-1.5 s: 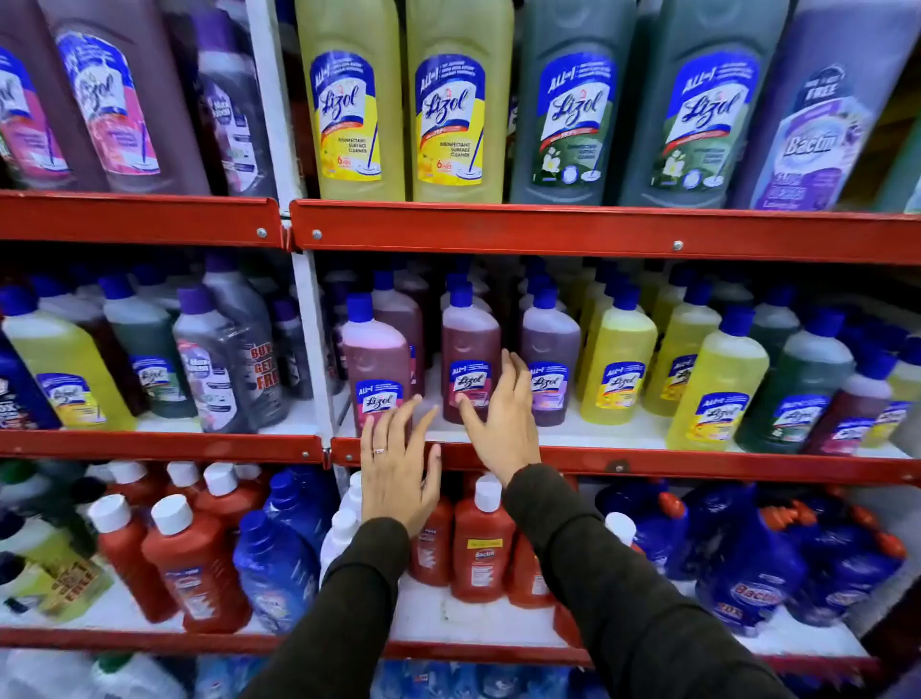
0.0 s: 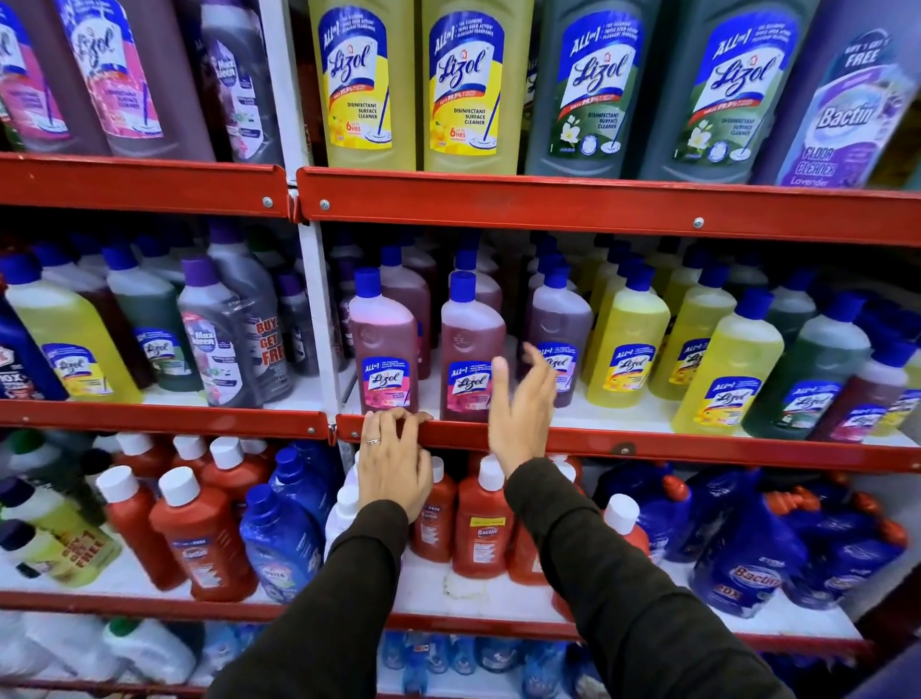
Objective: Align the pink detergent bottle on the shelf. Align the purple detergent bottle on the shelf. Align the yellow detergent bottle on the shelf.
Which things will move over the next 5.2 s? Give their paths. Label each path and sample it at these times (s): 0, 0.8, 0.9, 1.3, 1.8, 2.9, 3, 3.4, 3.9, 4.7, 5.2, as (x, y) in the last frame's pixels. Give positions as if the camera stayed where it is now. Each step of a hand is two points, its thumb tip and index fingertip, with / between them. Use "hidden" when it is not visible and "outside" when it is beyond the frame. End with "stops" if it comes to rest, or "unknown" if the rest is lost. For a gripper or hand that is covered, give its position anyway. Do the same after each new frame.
yellow Lizol bottle with blue cap: (630, 342) (630, 342) (630, 342) (630, 342) (635, 339) (641, 357) (641, 358) stops
left hand: (419, 453)/(415, 425) (422, 450)/(416, 425) (422, 450)/(415, 426) (425, 453)/(414, 428) (426, 451)/(418, 428) (428, 445)/(420, 430) (428, 445)/(422, 429) (464, 447)/(452, 417) (645, 380)/(617, 349) (635, 388)/(619, 358) (555, 375)/(530, 347)
right hand: (497, 360)/(529, 348) (521, 374)/(578, 358) (519, 379)/(575, 360) (522, 391)/(572, 374) (606, 359)/(658, 353) (601, 384)/(657, 374) (600, 385)/(660, 374) (640, 369)/(678, 367) (687, 368)/(661, 364) (695, 381)/(691, 367) (601, 374)/(591, 356)

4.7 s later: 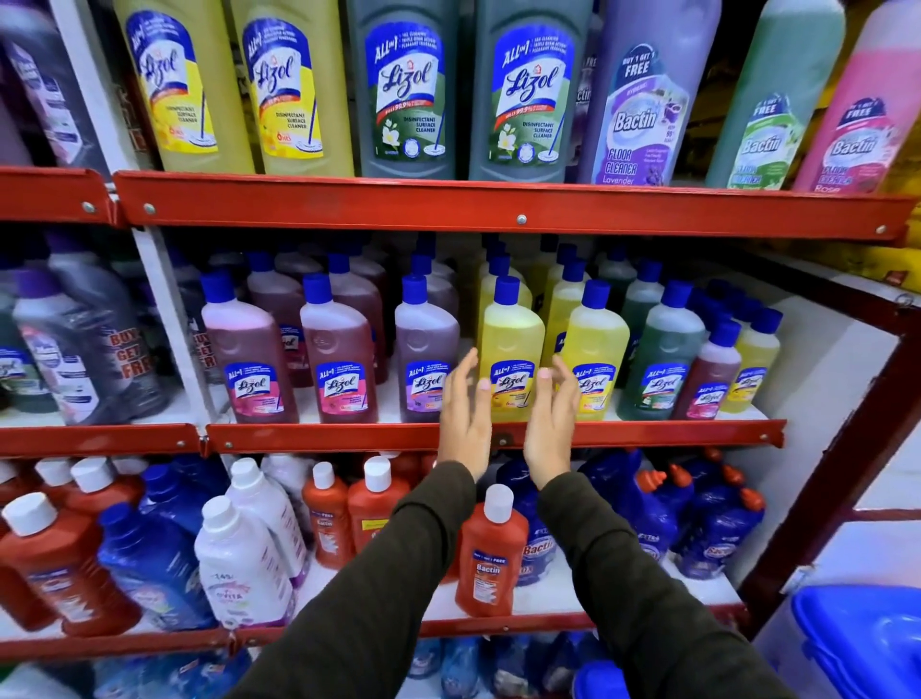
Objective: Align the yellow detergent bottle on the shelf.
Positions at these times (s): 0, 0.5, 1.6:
left hand: (485, 378)/(476, 351) (415, 371)/(396, 345) (306, 365)/(303, 349)
right hand: (544, 369)/(550, 357) (453, 367)/(457, 351) (360, 373)/(369, 358)

